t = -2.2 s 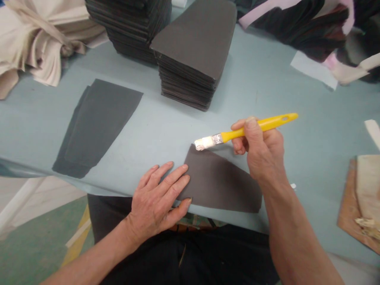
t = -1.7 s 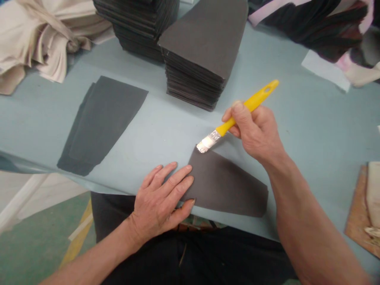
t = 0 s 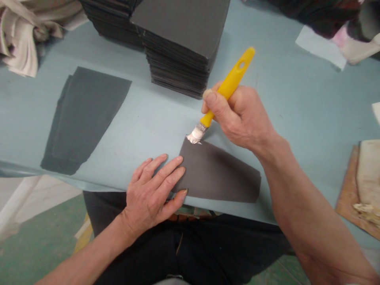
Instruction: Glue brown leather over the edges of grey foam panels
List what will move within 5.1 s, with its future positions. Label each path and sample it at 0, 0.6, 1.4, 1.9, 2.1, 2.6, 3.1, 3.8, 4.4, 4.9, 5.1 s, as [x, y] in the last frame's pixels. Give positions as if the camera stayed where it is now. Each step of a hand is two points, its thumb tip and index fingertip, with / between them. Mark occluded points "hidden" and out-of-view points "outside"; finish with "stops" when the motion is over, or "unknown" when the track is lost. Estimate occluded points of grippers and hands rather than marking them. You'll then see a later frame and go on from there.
yellow-handled glue brush: [222, 96] [227, 88] [229, 102] [250, 116] [259, 120] [274, 132] [292, 144] [299, 153] [379, 178] [378, 284] [244, 229]
left hand: [181, 185]/[183, 170] [181, 185]/[183, 170] [180, 184]/[183, 169] [179, 183]/[182, 168] [178, 183]/[183, 167] [176, 181]/[185, 165] [176, 181]/[186, 164] [178, 180]/[183, 164] [179, 181]/[185, 162] [169, 176]/[182, 167] [169, 173]/[183, 167]
right hand: [200, 91]/[203, 118] [199, 79]/[204, 115] [206, 105]/[212, 127] [227, 118]/[229, 136] [238, 122]/[236, 139] [257, 133]/[252, 145] [271, 142]/[275, 160] [279, 149]/[285, 167] [367, 169]/[321, 175] unknown

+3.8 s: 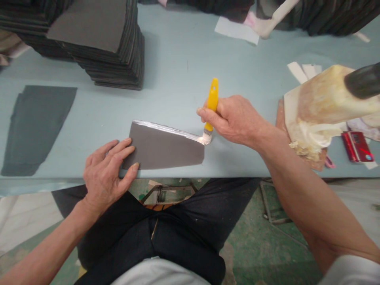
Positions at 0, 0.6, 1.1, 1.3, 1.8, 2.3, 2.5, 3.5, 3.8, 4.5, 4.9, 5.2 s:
yellow-handled glue brush: [211, 112] [237, 108] [175, 151] [129, 157] [113, 148] [117, 138] [108, 135] hidden hidden [163, 131] [175, 130] [184, 129]
left hand: [136, 164]/[134, 148] [136, 164]/[137, 146] [120, 159]/[138, 152] stops
right hand: [194, 112]/[211, 127] [217, 102]/[223, 122] [137, 147]/[169, 156] [92, 157]/[135, 162] [81, 153]/[124, 157] [97, 147]/[126, 156] [88, 145]/[119, 157] unknown

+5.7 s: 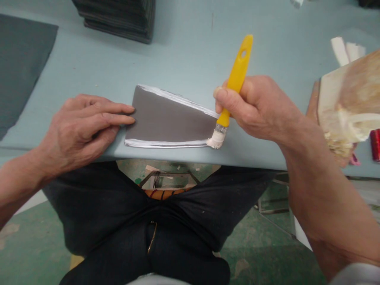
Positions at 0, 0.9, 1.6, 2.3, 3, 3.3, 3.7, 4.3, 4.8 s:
yellow-handled glue brush: [232, 93] [248, 94] [342, 119] [213, 178] [237, 192] [233, 192] [215, 205] [195, 205] [196, 197]
right hand: [209, 94]/[221, 119] [225, 95]/[231, 118] [345, 87]/[288, 116] [238, 167]/[219, 170] [249, 169]/[233, 186] [247, 167]/[231, 186] [235, 185]/[223, 199] [208, 204]/[207, 208] [209, 197]/[206, 198]

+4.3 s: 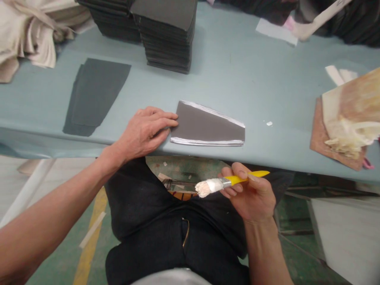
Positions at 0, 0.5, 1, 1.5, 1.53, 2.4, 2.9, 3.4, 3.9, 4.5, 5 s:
yellow-handled glue brush: [234, 180] [232, 177] [233, 173] [242, 165] [242, 164] [229, 161] [226, 162] [219, 165] [222, 167] [232, 169] [239, 169]
right hand: [247, 175]/[243, 184] [246, 173]/[240, 179] [244, 171]/[239, 176] [252, 161]/[242, 166] [252, 159]/[241, 165] [229, 158]/[223, 158] [224, 158]/[221, 157] [213, 161]/[212, 159] [213, 163]/[214, 158] [220, 164]/[221, 161] [227, 164]/[229, 161]

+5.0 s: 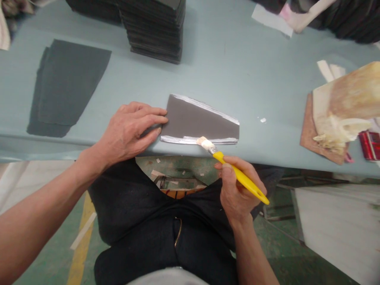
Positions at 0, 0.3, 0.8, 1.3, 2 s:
yellow-handled glue brush: [233, 170] [237, 170] [247, 171] [260, 171] [267, 171]
right hand: [221, 165]/[222, 161] [227, 165]/[226, 161] [236, 165]/[236, 161] [248, 165]/[249, 161] [257, 164]/[257, 160]

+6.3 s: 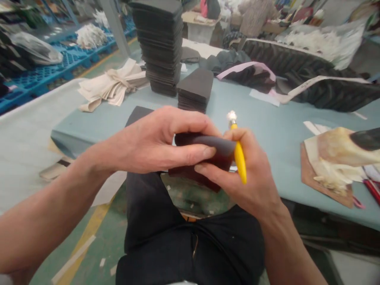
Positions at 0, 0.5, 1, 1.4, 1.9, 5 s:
yellow-handled glue brush: [237, 147] [315, 182] [293, 179] [281, 177] [290, 182] [268, 166]
brown leather piece with dark grey backing: [203, 158] [292, 143] [240, 164] [234, 162] [240, 176] [221, 150]
left hand: [216, 154]/[216, 156] [187, 163]/[194, 150] [211, 165]/[210, 162] [209, 156]/[209, 153] [210, 181]/[212, 179] [201, 141]/[198, 143]
right hand: [193, 161]/[218, 151] [269, 142]/[284, 139] [265, 162]/[277, 166] [257, 167]/[273, 169] [266, 172]/[283, 177] [251, 164]/[262, 162]

